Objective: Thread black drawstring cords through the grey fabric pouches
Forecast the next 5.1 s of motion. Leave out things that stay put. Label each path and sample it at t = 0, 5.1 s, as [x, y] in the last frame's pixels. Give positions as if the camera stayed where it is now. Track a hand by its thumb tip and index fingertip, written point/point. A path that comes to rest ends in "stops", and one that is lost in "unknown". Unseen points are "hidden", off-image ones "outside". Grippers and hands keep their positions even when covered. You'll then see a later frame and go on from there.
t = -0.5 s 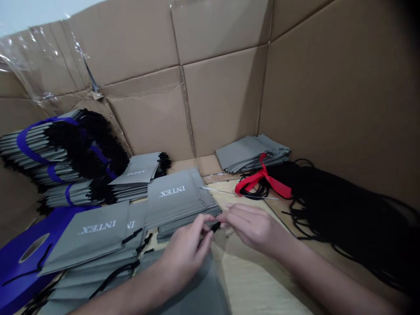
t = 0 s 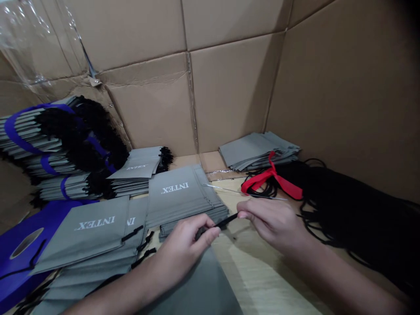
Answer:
grey fabric pouch: [200, 289] [217, 255]
black drawstring cord: [224, 222] [215, 235]
left hand: [219, 230]/[217, 239] [214, 240]/[211, 234]
right hand: [243, 209]/[238, 219] [218, 234]/[221, 235]

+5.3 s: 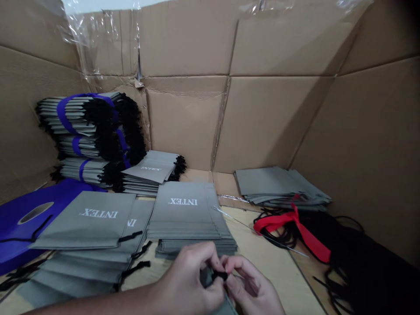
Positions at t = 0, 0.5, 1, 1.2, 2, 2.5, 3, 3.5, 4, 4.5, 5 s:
grey fabric pouch: [220, 305] outside outside outside outside outside outside outside outside outside outside
black drawstring cord: [220, 276] [220, 272] [220, 270] [219, 271] [224, 268] [225, 274] [230, 275] [225, 266] [223, 272] [224, 271] [225, 269]
left hand: [218, 282]/[217, 277] [211, 273]/[210, 276] [213, 270]/[211, 276] [211, 274]/[213, 277] [218, 270]/[217, 278] [218, 274]/[223, 278] [221, 276]/[229, 280] [218, 270]/[220, 274] [222, 275]/[216, 284] [232, 288]/[228, 296] [225, 269]/[219, 278]
right hand: [227, 272]/[225, 276] [221, 270]/[224, 275] [227, 259]/[222, 269] [223, 267]/[219, 268] [228, 257]/[230, 267] [228, 261]/[228, 284] [232, 258]/[247, 294] [233, 252]/[238, 277] [224, 267]/[238, 291] [227, 267]/[228, 294] [228, 260]/[229, 286]

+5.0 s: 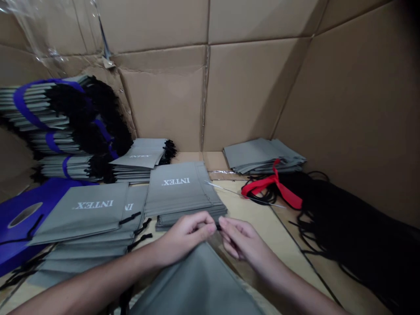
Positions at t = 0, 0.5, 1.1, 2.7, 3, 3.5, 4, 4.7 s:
grey fabric pouch: [197, 285] [198, 287] [197, 285] [188, 277] [202, 282] [201, 278] [202, 276] [199, 273]
black drawstring cord: [218, 227] [212, 230] [216, 233] [221, 252] [217, 231] [214, 231] [214, 228] [225, 225]
left hand: [217, 227]/[213, 235] [217, 236]/[212, 234] [216, 232]/[211, 243] [220, 248]/[223, 257] [216, 230]/[216, 240] [218, 235]/[212, 240] [220, 233]/[209, 235] [223, 237]/[219, 234]
right hand: [219, 219]/[222, 240] [216, 228]/[222, 247] [218, 228]/[225, 244] unknown

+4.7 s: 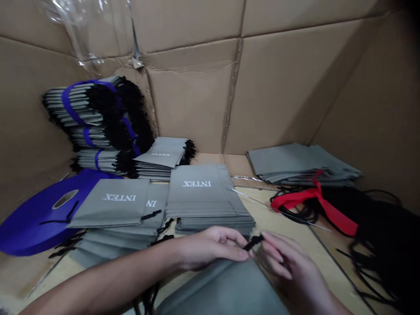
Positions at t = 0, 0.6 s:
grey fabric pouch: [223, 291] [185, 220]
black drawstring cord: [255, 242] [112, 278]
left hand: [255, 257]/[246, 250] [164, 180]/[169, 162]
right hand: [261, 227]/[276, 257] [264, 218]/[257, 222]

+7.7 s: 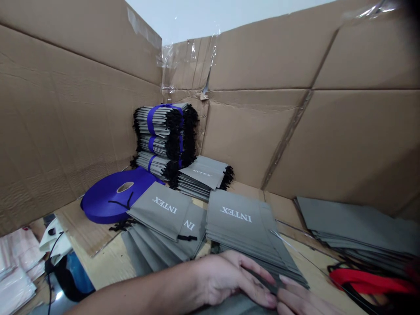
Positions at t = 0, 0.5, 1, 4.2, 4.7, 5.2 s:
grey fabric pouch: [240, 306] [242, 309] [245, 314] hidden [255, 310] outside
black drawstring cord: hidden hidden [271, 296] hidden [262, 292] [267, 290]
left hand: outside/[275, 283] outside/[272, 290] outside/[269, 290] unknown

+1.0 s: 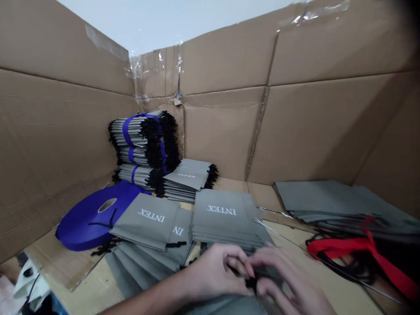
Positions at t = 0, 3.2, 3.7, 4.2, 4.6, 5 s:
grey fabric pouch: [230, 306] hidden [244, 300] outside stops
black drawstring cord: [251, 283] hidden [249, 281] [251, 277] [254, 275] [253, 272]

